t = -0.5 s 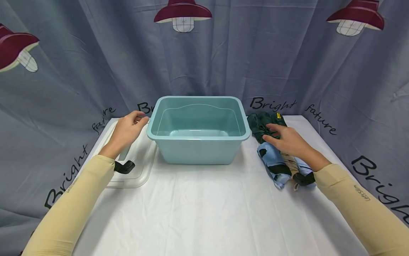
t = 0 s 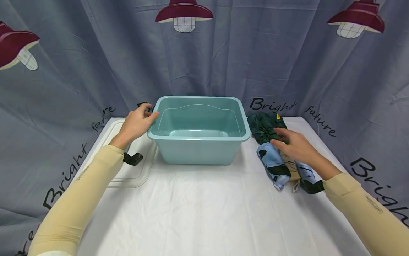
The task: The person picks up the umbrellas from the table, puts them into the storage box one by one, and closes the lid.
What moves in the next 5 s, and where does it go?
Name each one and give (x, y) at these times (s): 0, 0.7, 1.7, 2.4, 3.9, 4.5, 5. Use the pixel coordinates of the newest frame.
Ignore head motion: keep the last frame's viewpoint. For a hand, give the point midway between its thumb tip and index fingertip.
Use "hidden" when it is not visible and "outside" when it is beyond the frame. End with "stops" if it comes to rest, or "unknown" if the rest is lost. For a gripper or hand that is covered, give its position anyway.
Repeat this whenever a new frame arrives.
right hand: (277, 135) (278, 145) (272, 149) (271, 150) (264, 150) stops

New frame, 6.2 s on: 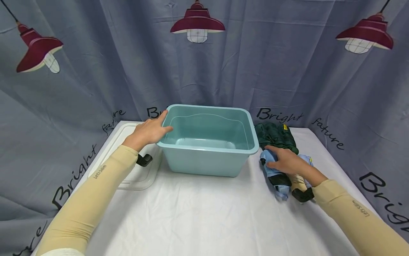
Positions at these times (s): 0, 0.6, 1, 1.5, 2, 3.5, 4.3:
blue and black folded umbrella: (275, 175) (275, 164) (276, 157) (279, 146) (278, 130) (231, 113) (206, 121)
right hand: (270, 155) (271, 146) (272, 139) (276, 127) (276, 110) (227, 94) (200, 107)

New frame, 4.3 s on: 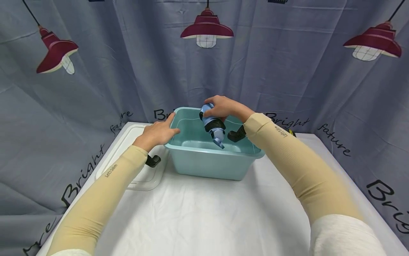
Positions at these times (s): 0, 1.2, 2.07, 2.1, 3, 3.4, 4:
blue and black folded umbrella: (213, 124) (192, 139) (186, 141) (186, 141) (185, 142) (184, 141) (188, 143)
right hand: (208, 110) (192, 135) (186, 137) stops

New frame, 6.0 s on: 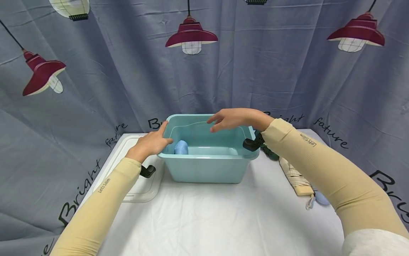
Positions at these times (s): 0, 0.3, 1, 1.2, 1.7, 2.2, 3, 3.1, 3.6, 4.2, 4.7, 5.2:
right hand: (213, 128) (223, 126) (247, 125) (253, 125) (264, 127) (272, 133) (283, 140) (284, 141) (290, 146) (294, 154) (297, 160) (295, 162)

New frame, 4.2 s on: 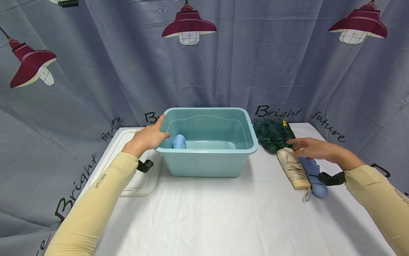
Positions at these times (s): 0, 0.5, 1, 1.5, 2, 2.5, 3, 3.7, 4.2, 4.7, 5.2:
beige folded umbrella: (293, 169) (293, 169) (293, 169) (292, 169) (290, 168) (289, 169) (288, 168) (287, 169) (287, 169) (287, 164) (286, 156)
right hand: (293, 149) (295, 154) (294, 157) (292, 157) (289, 157) (287, 156) (289, 157) (284, 156) (283, 155) (284, 151) (284, 141)

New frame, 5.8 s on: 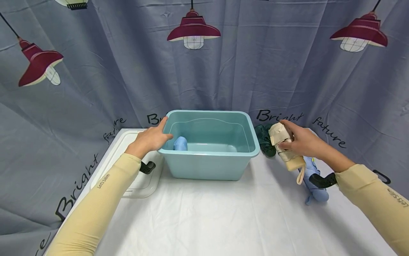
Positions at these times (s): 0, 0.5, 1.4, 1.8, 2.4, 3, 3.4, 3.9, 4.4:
beige folded umbrella: (286, 147) (281, 134) (254, 119) (240, 118) (222, 121) (209, 128) (203, 133) (200, 139) (197, 144)
right hand: (284, 132) (277, 119) (249, 104) (235, 105) (216, 111) (204, 119) (198, 124) (195, 130) (196, 141)

